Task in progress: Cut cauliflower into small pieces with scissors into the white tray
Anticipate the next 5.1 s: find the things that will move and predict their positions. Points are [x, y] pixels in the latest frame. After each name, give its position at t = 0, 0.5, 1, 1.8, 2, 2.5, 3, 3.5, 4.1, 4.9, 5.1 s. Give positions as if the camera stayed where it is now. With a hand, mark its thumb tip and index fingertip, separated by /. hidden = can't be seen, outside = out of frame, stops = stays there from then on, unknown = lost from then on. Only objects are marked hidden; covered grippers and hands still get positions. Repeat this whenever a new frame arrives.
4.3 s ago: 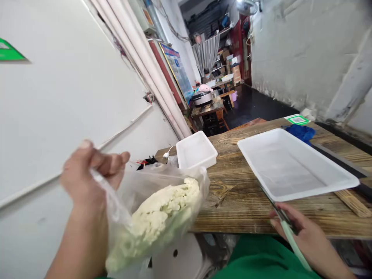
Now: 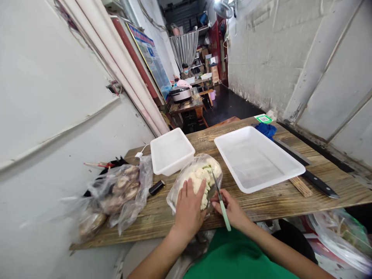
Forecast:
green-handled scissors: [220, 199] [214, 199] [206, 182] [204, 191] [205, 184] [195, 213] [221, 197] [218, 195] [255, 183] [259, 185] [265, 189]
clear plastic cauliflower bag: [195, 184] [191, 182] [194, 180] [197, 174] [197, 175] [194, 176] stops
cauliflower half with thick stalk: [196, 186] [193, 181] [193, 179] [181, 164] [183, 163] [182, 165] [180, 151] [148, 141] [229, 137] [239, 147] [236, 144]
cauliflower half with thin branches: [212, 168] [209, 169] [210, 169] [199, 177] stops
left hand: [203, 206]/[204, 179] [186, 195]/[185, 174] [181, 191]/[186, 175] [173, 167]/[172, 153] [176, 166]/[172, 153] [174, 166]/[174, 154] [170, 154]/[169, 139] [138, 149]/[141, 143] [217, 138]/[213, 132] [230, 144]/[225, 137] [230, 143]/[223, 137]
right hand: [213, 205]/[214, 196] [208, 203]/[209, 193] [201, 187]/[203, 177] [196, 197]/[199, 186] [198, 188]/[200, 177] [187, 223]/[186, 210] [210, 198]/[211, 186] [215, 196]/[204, 193] [261, 170]/[239, 176] [255, 173]/[250, 183] [264, 178]/[254, 189]

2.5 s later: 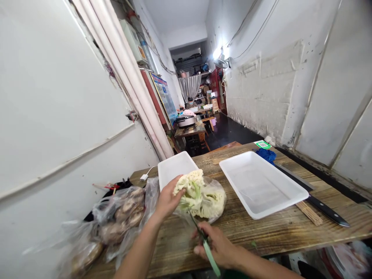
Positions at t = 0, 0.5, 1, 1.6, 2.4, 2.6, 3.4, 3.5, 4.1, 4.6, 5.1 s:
green-handled scissors: [203, 240] [230, 221] [229, 215] [262, 204] [267, 209] [272, 213] [265, 214] [264, 213] [286, 214] [284, 213] [281, 218]
cauliflower half with thick stalk: [191, 187] [190, 173] [162, 163] [234, 161] [243, 170] [240, 167] [242, 168] [239, 166] [238, 166] [242, 169] [243, 171]
left hand: [183, 188]/[183, 176] [182, 175]/[181, 161] [154, 170]/[155, 164] [223, 161]/[219, 156] [235, 167]/[230, 160] [235, 166]/[227, 160] [234, 168]/[229, 163] [232, 167]/[228, 162] [231, 167]/[227, 162] [234, 168]/[231, 162] [235, 169]/[231, 163]
right hand: [196, 252]/[194, 237] [220, 221]/[220, 208] [227, 215]/[215, 214] [265, 191]/[246, 198] [260, 195]/[257, 206] [270, 200]/[261, 212] [259, 197]/[256, 208] [259, 198]/[256, 210] [283, 201]/[268, 212] [275, 211]/[281, 227] [277, 212]/[269, 223]

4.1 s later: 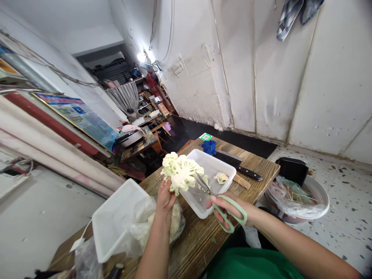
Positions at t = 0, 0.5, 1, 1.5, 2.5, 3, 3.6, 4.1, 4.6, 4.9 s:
green-handled scissors: [217, 202] [217, 201] [219, 205] [226, 199] [217, 197] [221, 200] [224, 200] [225, 203] [221, 200] [214, 194]
cauliflower half with thick stalk: [181, 172] [183, 175] [186, 175] [185, 176] [186, 178] [184, 181] [185, 177] [191, 181] [186, 182] [183, 178]
left hand: [173, 178]/[171, 173] [173, 179]/[172, 172] [175, 179]/[174, 172] [174, 180]/[172, 172] [176, 180]/[177, 174] [173, 178]/[176, 173] [180, 176]/[179, 168] [180, 180]/[182, 174] [176, 181]/[177, 174] [173, 179]/[176, 172]
right hand: [210, 194]/[208, 208] [209, 206]/[220, 214] [212, 204]/[214, 215] [221, 192]/[219, 210] [208, 202]/[217, 206] [217, 198]/[216, 214] [220, 195]/[215, 214] [217, 212]/[222, 216] [212, 207]/[225, 213] [203, 198]/[212, 205]

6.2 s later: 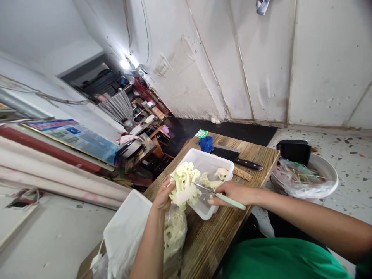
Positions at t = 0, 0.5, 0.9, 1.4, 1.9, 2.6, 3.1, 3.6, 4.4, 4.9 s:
green-handled scissors: [217, 195] [223, 194] [222, 194] [221, 195] [231, 188] [211, 178] [209, 177] [222, 196] [216, 193] [218, 195]
cauliflower half with thick stalk: [185, 184] [185, 186] [187, 185] [190, 185] [180, 178] [194, 186] [188, 179] [184, 173] stops
left hand: [176, 183]/[179, 177] [178, 182]/[180, 176] [181, 180]/[181, 173] [184, 178]/[185, 169] [174, 172]/[176, 170] [190, 172]/[195, 168] [181, 185]/[179, 178] [180, 183]/[175, 179] [184, 181]/[179, 177] [187, 186]/[178, 178]

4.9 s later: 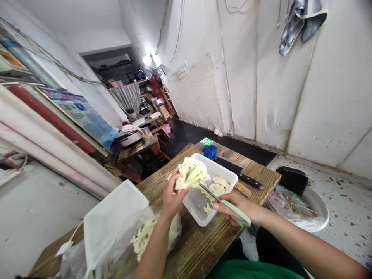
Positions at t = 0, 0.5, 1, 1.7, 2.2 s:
green-handled scissors: [221, 202] [220, 200] [223, 205] [235, 194] [220, 208]
cauliflower half with thick stalk: [192, 174] [199, 177] [196, 180] [185, 173] [195, 184]
left hand: [190, 187]/[182, 178] [196, 193]/[196, 184] [195, 195]/[193, 185] [174, 170]/[180, 170] [190, 186]/[188, 178]
right hand: [213, 210]/[224, 214] [211, 204]/[225, 215] [213, 203]/[220, 213] [231, 187]/[226, 196] [213, 206]/[223, 224]

